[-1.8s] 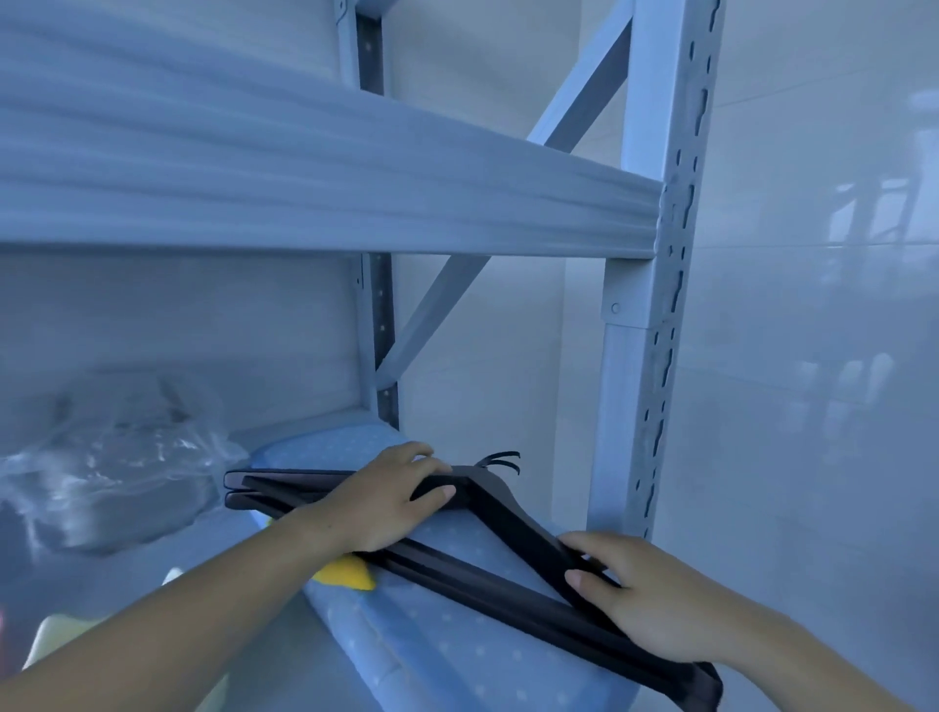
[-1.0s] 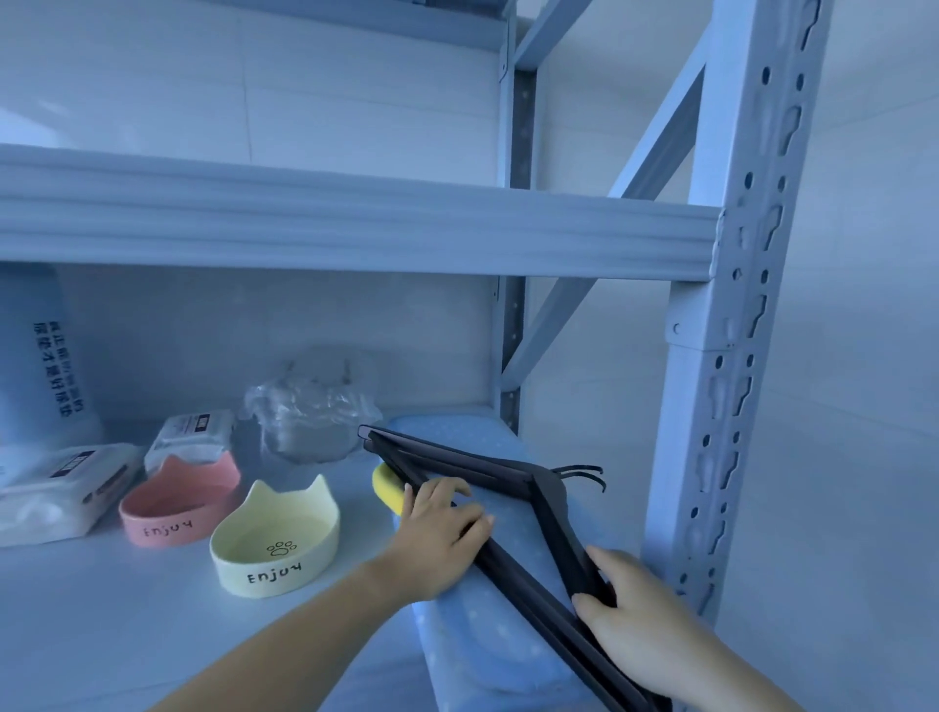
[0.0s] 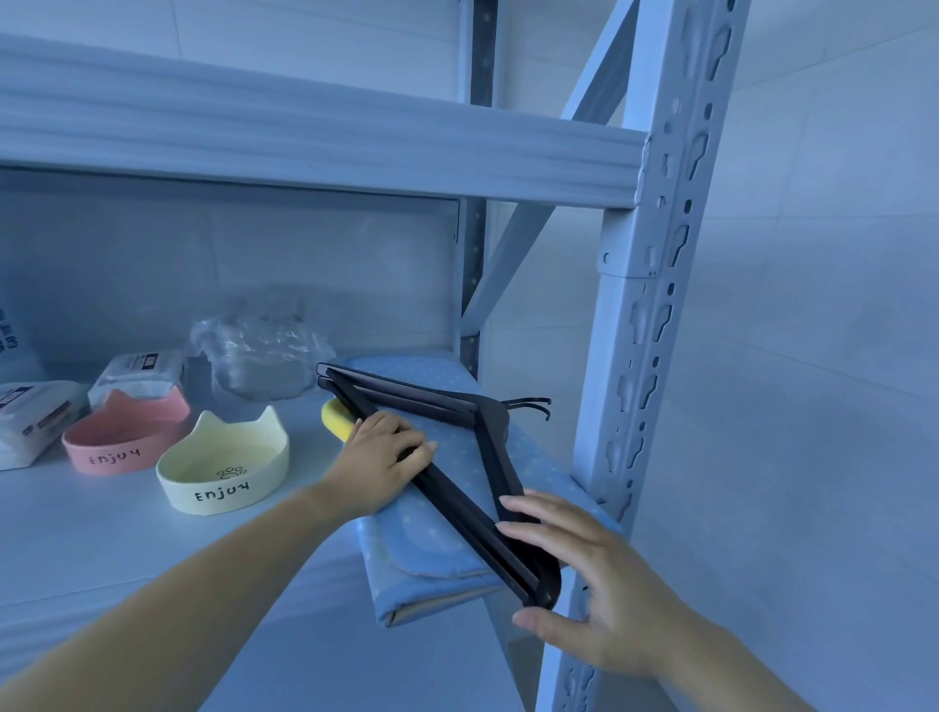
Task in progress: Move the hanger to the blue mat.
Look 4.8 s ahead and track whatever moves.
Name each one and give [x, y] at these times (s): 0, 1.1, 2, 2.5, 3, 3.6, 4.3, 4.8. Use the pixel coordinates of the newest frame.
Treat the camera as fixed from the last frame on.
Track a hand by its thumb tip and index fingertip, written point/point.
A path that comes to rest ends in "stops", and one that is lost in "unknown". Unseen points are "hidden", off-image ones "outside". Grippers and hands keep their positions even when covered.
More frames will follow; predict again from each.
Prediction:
black clothes hangers: [452, 455] [452, 455] [442, 423] [437, 426] [413, 411] [405, 385] [412, 408] [425, 411]
left hand: [431, 445]/[423, 462] [459, 501]/[476, 497] [436, 461]/[456, 423] [388, 383]/[402, 385] [365, 402]/[387, 399] [378, 378]/[384, 372] [383, 383]/[404, 386] [400, 411]/[425, 405]
right hand: [505, 610]/[488, 517] [515, 601]/[500, 525] [481, 446]/[468, 422] [401, 422]/[416, 412] [401, 433]/[410, 433] [408, 424]/[411, 433] [428, 408]/[438, 406] [446, 432]/[455, 416]

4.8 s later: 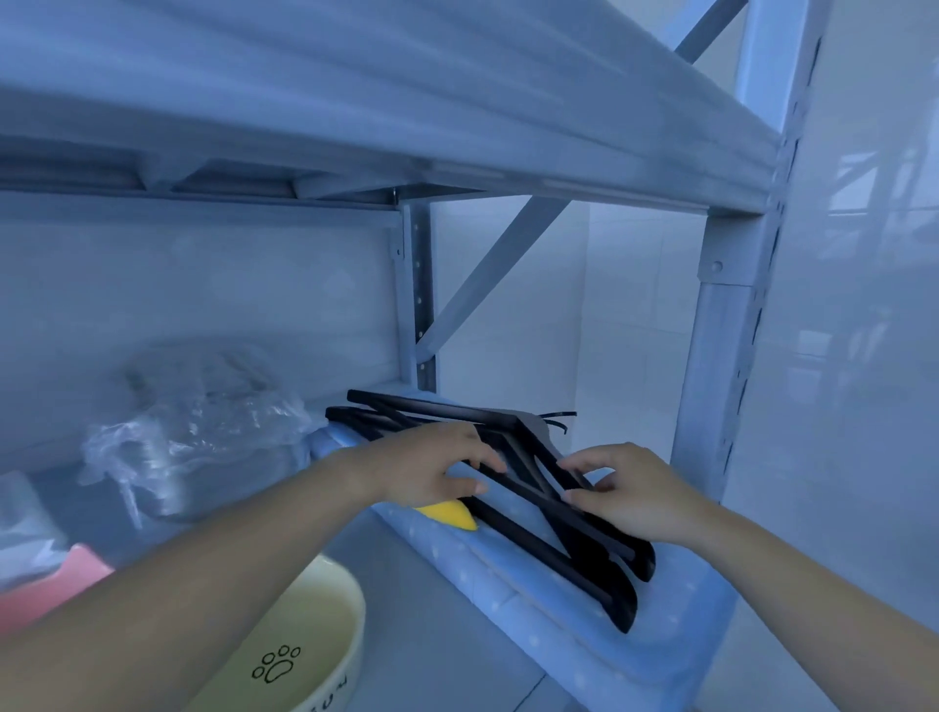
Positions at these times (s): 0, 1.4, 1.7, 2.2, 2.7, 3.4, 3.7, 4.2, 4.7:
black clothes hangers: [516, 473] [548, 482] [558, 481] [608, 478] [606, 474] stops
left hand: [487, 482]/[509, 465] [561, 497]/[508, 492] [559, 517]/[549, 519] [616, 510]/[558, 480] [607, 500]/[540, 475] [603, 494]/[539, 460] [615, 497]/[544, 464] [617, 500]/[556, 473] [603, 497]/[553, 480]
right hand: [562, 493]/[550, 468] [580, 485]/[547, 461] [586, 494]/[553, 459] [637, 495]/[599, 458] [649, 496]/[613, 465] [638, 485]/[604, 451] [643, 487]/[611, 453] [648, 495]/[615, 461] [635, 506]/[601, 460]

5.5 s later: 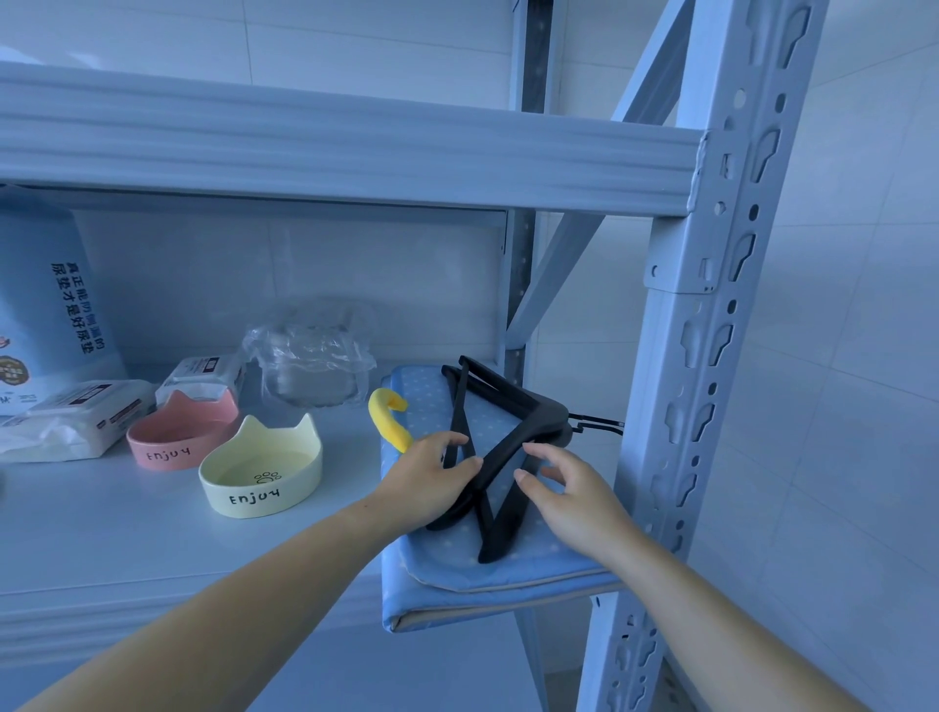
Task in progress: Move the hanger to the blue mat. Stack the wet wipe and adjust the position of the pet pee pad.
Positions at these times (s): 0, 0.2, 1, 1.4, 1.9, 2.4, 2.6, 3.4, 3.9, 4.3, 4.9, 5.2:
black clothes hangers: [502, 437] [503, 437] [460, 438] [465, 438] [467, 437] [209, 342] stops
left hand: [482, 452]/[468, 431] [477, 452]/[464, 431] [439, 471]/[430, 465] [453, 462]/[432, 428] [455, 462]/[437, 425] [445, 463]/[444, 435] [443, 466]/[447, 438] [312, 422]/[321, 394] [146, 382]/[163, 360] [62, 382]/[84, 364] [22, 420]/[31, 399] [33, 428]/[44, 413]
right hand: [518, 466]/[519, 436] [518, 466]/[522, 436] [482, 456]/[488, 435] [500, 447]/[513, 431] [495, 449]/[517, 427] [498, 448]/[516, 430] [496, 448]/[514, 428] [369, 405]/[385, 376] [198, 358]/[216, 337] [133, 371]/[146, 359] [48, 420]/[83, 400] [8, 438]/[76, 408]

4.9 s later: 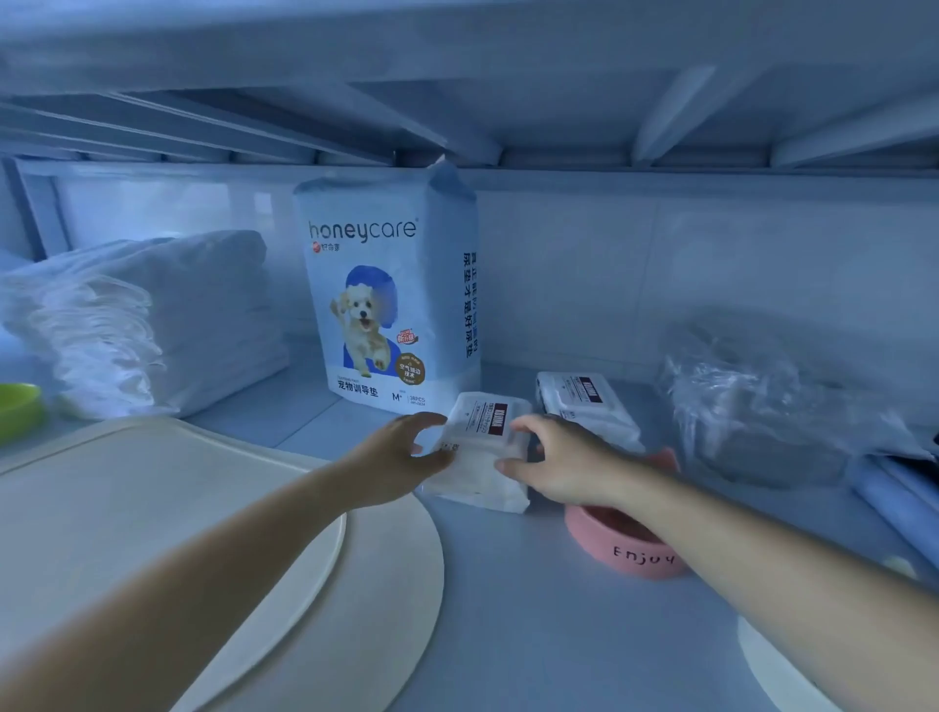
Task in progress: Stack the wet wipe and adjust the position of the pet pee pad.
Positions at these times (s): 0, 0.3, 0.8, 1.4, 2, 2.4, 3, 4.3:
white wet wipe pack: [478, 451] [479, 447] [472, 446] [516, 344] [568, 369] [576, 373] [589, 363] [614, 352]
left hand: [453, 448]/[448, 415] [458, 457]/[461, 436] [458, 452]/[466, 426] [505, 363]/[513, 332] [559, 401]/[557, 360] [572, 439]/[559, 356] [554, 419]/[569, 354] [580, 422]/[593, 395]
right hand: [492, 462]/[506, 432] [454, 477]/[494, 439] [455, 484]/[483, 443] [518, 396]/[545, 336] [583, 401]/[581, 354] [580, 406]/[581, 351] [604, 402]/[595, 351] [633, 413]/[610, 357]

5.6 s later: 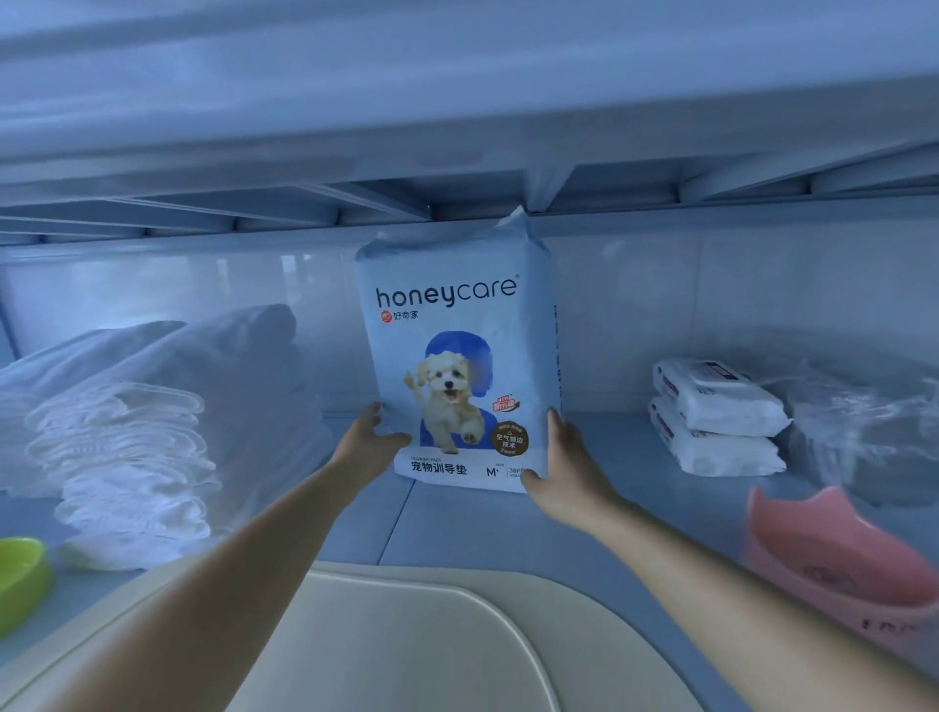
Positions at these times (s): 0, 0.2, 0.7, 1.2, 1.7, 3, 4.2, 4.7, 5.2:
blue Honeycare pet pee pad bag: [462, 357] [459, 355] [553, 352] [587, 350] [586, 352] [575, 340] stops
left hand: [407, 433]/[376, 402] [410, 439]/[392, 405] [497, 449]/[496, 399] [509, 495]/[497, 460] [507, 493]/[505, 464] [507, 489]/[504, 464] [498, 504]/[515, 494] [870, 603]/[900, 570] [932, 635]/[936, 610]
right hand: [520, 464]/[551, 404] [521, 472]/[550, 415] [607, 456]/[636, 421] [581, 484]/[583, 429] [590, 488]/[596, 445] [562, 455]/[578, 419] [631, 478]/[629, 446] outside outside

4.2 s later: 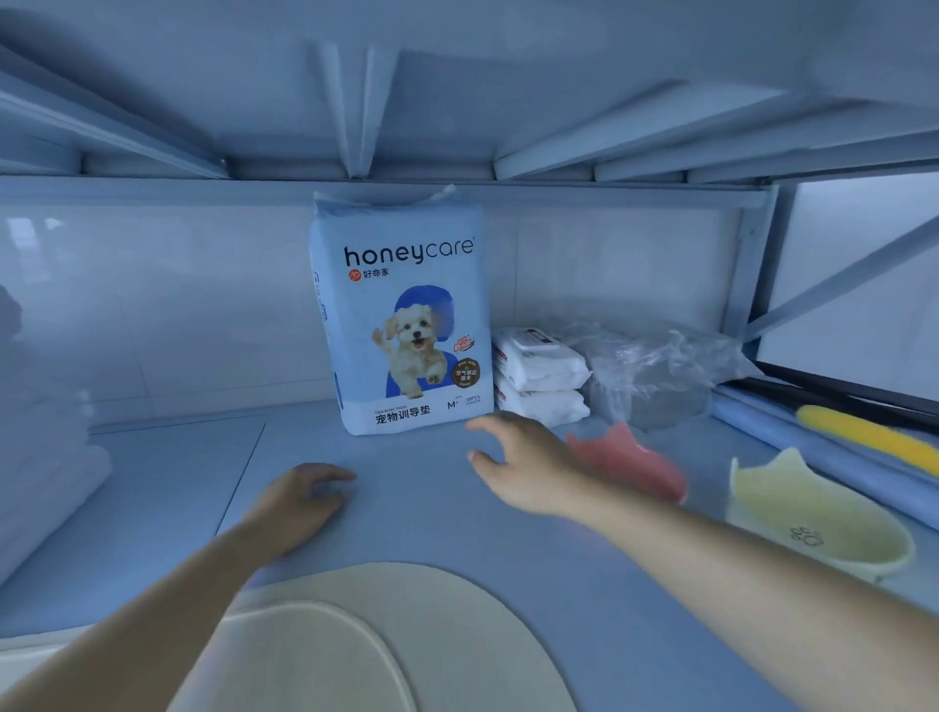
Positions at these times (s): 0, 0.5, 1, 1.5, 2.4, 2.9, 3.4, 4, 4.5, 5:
pink cat-ear bowl: [634, 465] [634, 465] [628, 480] [635, 496] [634, 487] [607, 495] [602, 490] [598, 493] [633, 491] [622, 479]
pale green cat-ear bowl: [814, 518] [814, 518] [791, 522] [734, 481] [728, 481] [738, 490] [729, 496] [731, 495] [748, 502] [718, 471]
left hand: [341, 496]/[358, 482] [648, 509]/[664, 478] [683, 521]/[685, 502] [679, 529]/[694, 510] [713, 503]/[683, 513] [604, 525]/[621, 523] [634, 514]/[636, 516] [658, 504]/[662, 497] [655, 507]/[679, 495] [665, 494]/[673, 504]
right hand: [469, 444]/[466, 414] [760, 453]/[728, 435] [876, 590]/[854, 570] [770, 521]/[781, 519] [802, 515]/[775, 513] [818, 535]/[811, 533] [758, 538]/[775, 536] [838, 523]/[818, 510] [833, 531]/[838, 519] [768, 505]/[806, 496]

